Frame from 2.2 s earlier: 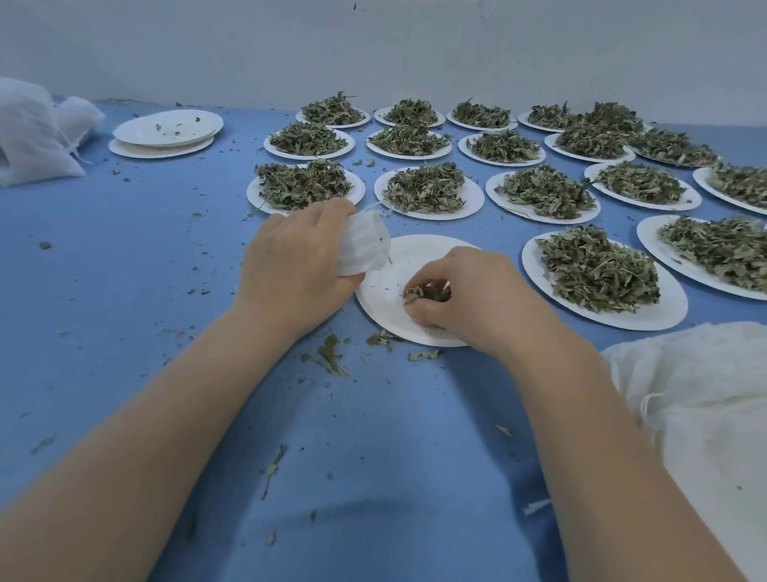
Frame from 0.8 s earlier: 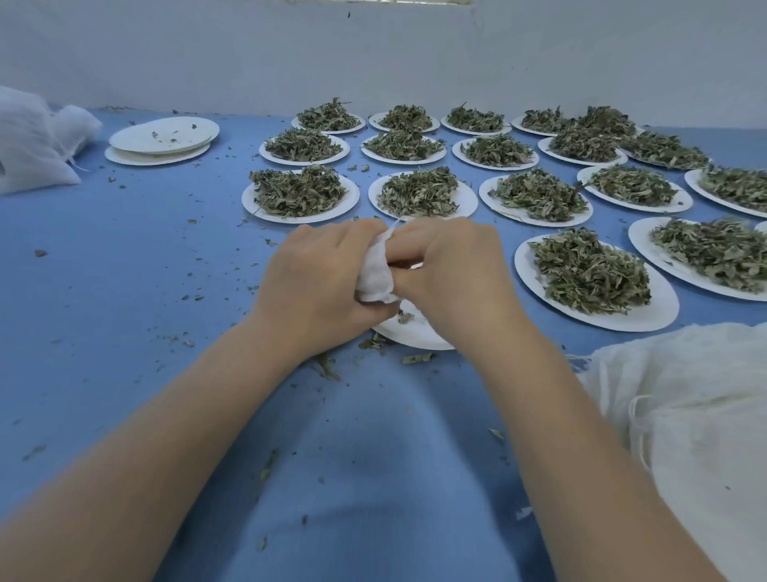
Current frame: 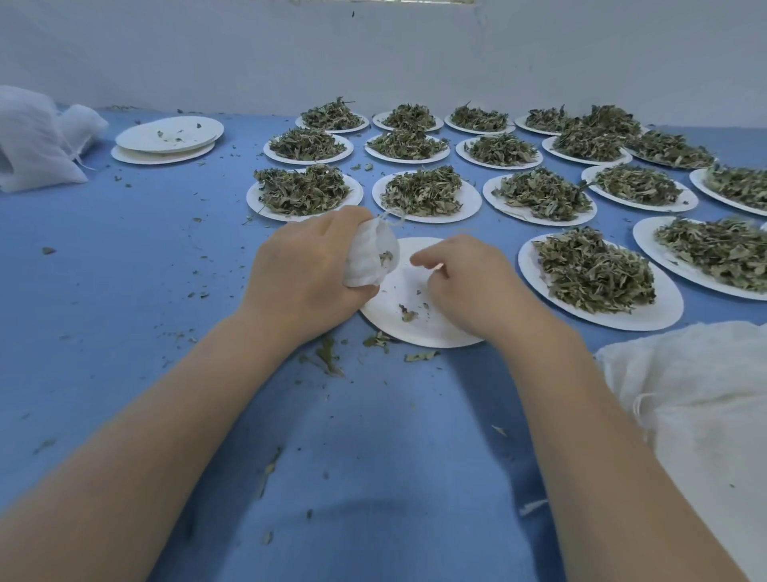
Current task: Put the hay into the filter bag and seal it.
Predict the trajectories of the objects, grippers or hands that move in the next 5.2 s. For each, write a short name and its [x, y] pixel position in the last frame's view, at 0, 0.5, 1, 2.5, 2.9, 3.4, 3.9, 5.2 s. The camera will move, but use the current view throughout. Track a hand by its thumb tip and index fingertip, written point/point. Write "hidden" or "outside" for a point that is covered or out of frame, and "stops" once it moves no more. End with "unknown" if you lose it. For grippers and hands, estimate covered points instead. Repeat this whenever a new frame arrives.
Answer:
white filter bag: [369, 254] [368, 255] [372, 264] [59, 100] [60, 111] [64, 120] [78, 140] [78, 140]
white paper plate: [427, 292] [427, 292] [427, 292] [180, 119] [155, 108] [158, 129] [169, 131] [169, 131]
white filter bag: [713, 444] [713, 444] [713, 444] hidden hidden hidden hidden outside
left hand: [371, 278]/[361, 221] [368, 277]/[358, 226] [378, 277]/[367, 231] [70, 121]/[40, 130] [78, 130]/[48, 134] [88, 139]/[45, 123] [151, 164]/[156, 157] [742, 441]/[756, 370]
right hand: [433, 264]/[404, 253] [405, 299]/[405, 303] [395, 232]/[378, 225] [103, 154]/[232, 96] [108, 131]/[186, 111] [113, 142]/[167, 121] [172, 161]/[166, 139] [742, 474]/[736, 419]

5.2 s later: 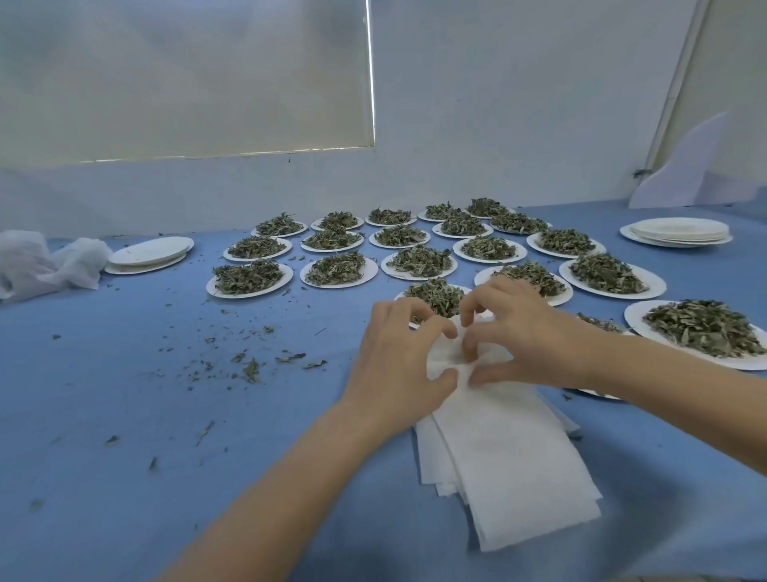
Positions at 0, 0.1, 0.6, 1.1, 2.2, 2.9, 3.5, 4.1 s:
white filter bag: [509, 442] [502, 438] [327, 314] [243, 287] [195, 249] [191, 277] [202, 275] [209, 267]
left hand: [455, 364]/[455, 327] [451, 346]/[451, 321] [325, 222]/[333, 231] [259, 213]/[258, 219] [227, 267]/[201, 218] [200, 286]/[194, 258] [210, 285]/[201, 259] [220, 273]/[200, 248]
right hand: [466, 386]/[466, 359] [455, 362]/[463, 342] [336, 252]/[340, 245] [254, 232]/[258, 241] [180, 200]/[177, 235] [226, 274]/[227, 262] [223, 248]/[220, 242] [226, 236]/[225, 230]

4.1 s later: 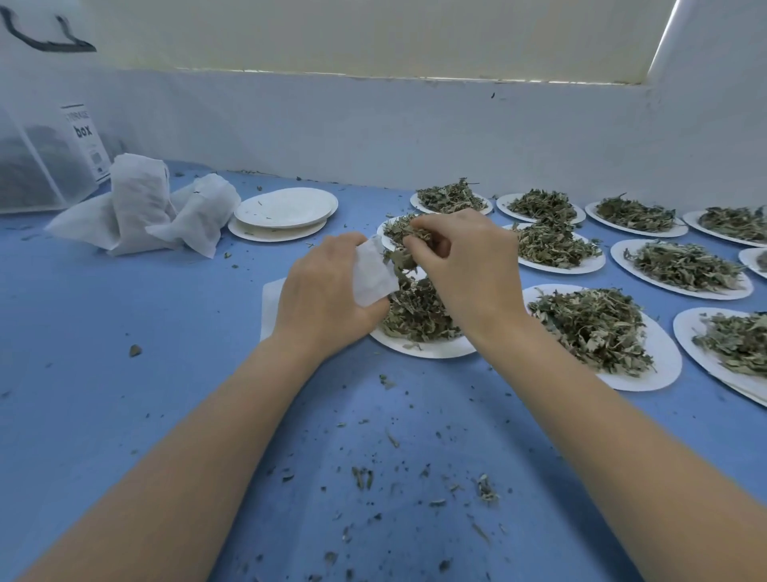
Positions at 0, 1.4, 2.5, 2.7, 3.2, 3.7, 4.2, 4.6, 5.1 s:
white filter bag: [367, 275] [370, 268] [378, 269] [379, 271] [388, 282] [366, 267] [357, 263] [371, 264] [384, 270]
left hand: [382, 289]/[360, 238] [386, 285]/[362, 238] [405, 282]/[377, 235] [399, 282]/[373, 235] [408, 300]/[393, 244] [386, 282]/[368, 228] [369, 279]/[353, 232] [390, 280]/[370, 229] [408, 286]/[389, 228]
right hand: [412, 230]/[411, 217] [407, 234]/[409, 221] [386, 236]/[387, 260] [393, 261]/[380, 245] [404, 273]/[417, 296] [413, 311]/[421, 285] [438, 251]/[435, 252] [413, 227]/[411, 220] [402, 264]/[407, 286]

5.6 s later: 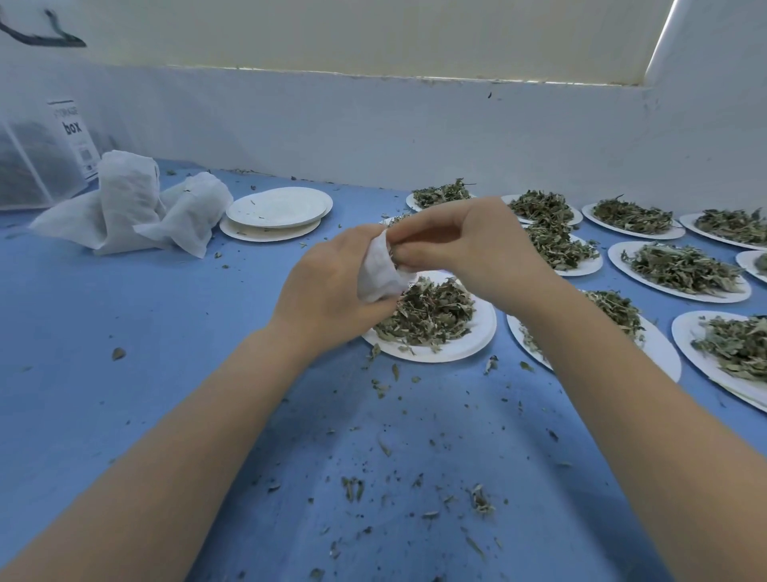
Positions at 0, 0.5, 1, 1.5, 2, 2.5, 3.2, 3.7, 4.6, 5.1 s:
white filter bag: [378, 271] [375, 263] [346, 258] [351, 269] [373, 277] [373, 276] [366, 274] [371, 278] [376, 264] [353, 262]
pile of dried hay: [424, 313] [424, 313] [424, 313] [421, 307] [421, 321] [421, 321] [418, 311] [414, 311] [409, 319] [409, 319]
left hand: [395, 288]/[382, 232] [387, 292]/[379, 220] [338, 289]/[335, 227] [343, 298]/[343, 242] [370, 303]/[366, 246] [380, 300]/[374, 244] [367, 301]/[359, 245] [373, 297]/[365, 245] [385, 285]/[366, 237] [356, 282]/[341, 235]
right hand: [400, 257]/[386, 239] [393, 266]/[381, 275] [380, 320]/[384, 289] [417, 255]/[410, 255] [396, 273]/[393, 269] [387, 277]/[365, 269] [426, 286]/[431, 282] [413, 267]/[398, 248] [391, 256]/[373, 225] [394, 292]/[383, 277]

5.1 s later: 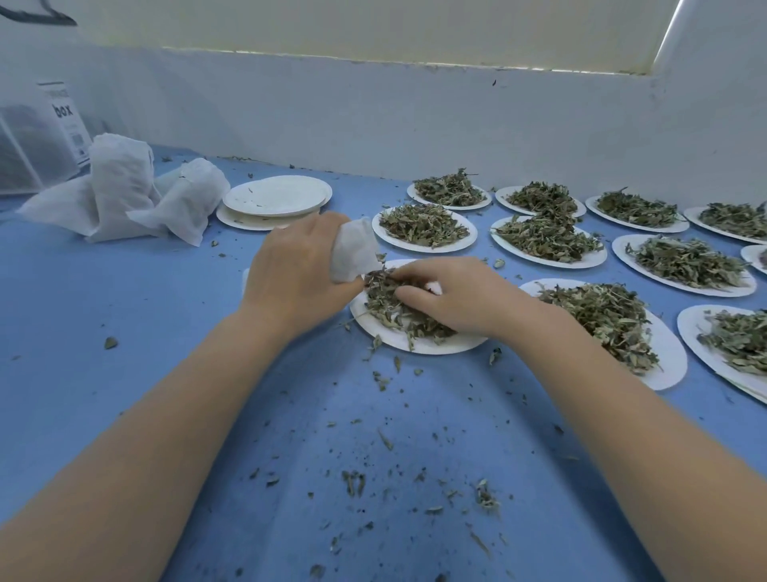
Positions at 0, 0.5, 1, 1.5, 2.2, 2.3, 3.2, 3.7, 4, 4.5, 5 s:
white filter bag: [354, 251] [356, 258] [369, 267] [365, 263] [337, 243] [334, 246] [346, 253] [361, 255] [354, 246] [359, 255] [345, 259]
pile of dried hay: [405, 308] [408, 307] [411, 315] [411, 315] [411, 315] [411, 315] [411, 315] [411, 315] [411, 315] [411, 315] [425, 327]
left hand: [357, 272]/[341, 223] [355, 281]/[345, 233] [370, 286]/[358, 240] [383, 280]/[365, 234] [331, 270]/[318, 217] [327, 273]/[314, 223] [339, 278]/[326, 234] [364, 279]/[345, 233] [364, 268]/[343, 226] [374, 280]/[363, 224] [355, 278]/[345, 233]
right hand: [396, 283]/[384, 267] [410, 287]/[423, 291] [393, 253]/[390, 258] [372, 262]/[360, 270] [381, 223]/[366, 214] [395, 222]/[381, 213] [394, 241]/[392, 216] [382, 253]/[383, 219] [373, 245]/[357, 242] [371, 275]/[360, 262] [365, 307]/[370, 297]

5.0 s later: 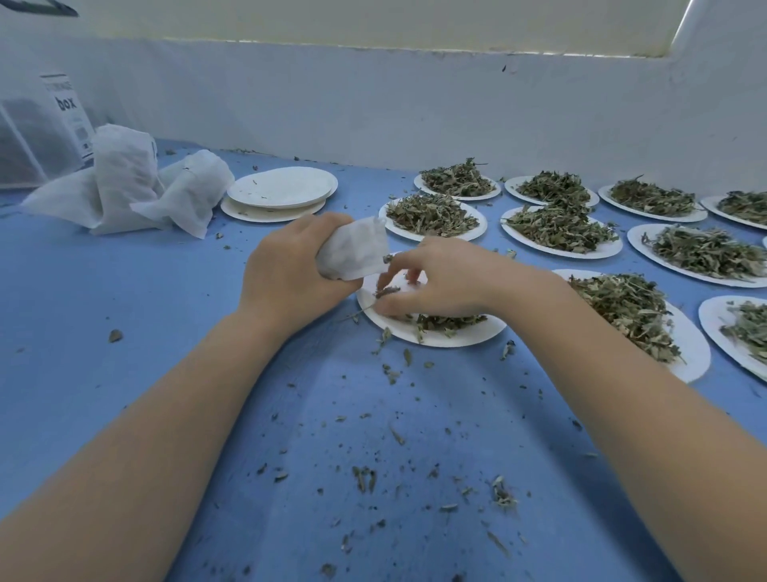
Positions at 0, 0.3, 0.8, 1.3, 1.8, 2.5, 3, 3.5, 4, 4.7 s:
white filter bag: [352, 250] [352, 250] [354, 250] [361, 228] [355, 226] [378, 244] [372, 244] [371, 243] [356, 239] [355, 242]
pile of dried hay: [436, 318] [446, 312] [430, 269] [404, 202] [411, 224] [443, 316] [443, 316] [443, 316] [443, 316] [426, 318]
left hand: [363, 269]/[352, 223] [360, 271]/[351, 229] [369, 275]/[353, 227] [389, 244]/[368, 224] [377, 249]/[358, 216] [405, 269]/[380, 218] [394, 265]/[376, 216] [376, 261]/[370, 210] [358, 256]/[345, 206] [356, 258]/[345, 208]
right hand: [373, 299]/[378, 288] [396, 297]/[396, 285] [409, 256]/[403, 251] [401, 186]/[402, 173] [392, 226]/[376, 209] [393, 238]/[380, 226] [403, 248]/[377, 236] [403, 227]/[388, 215] [444, 264]/[392, 287] [430, 314]/[402, 298]

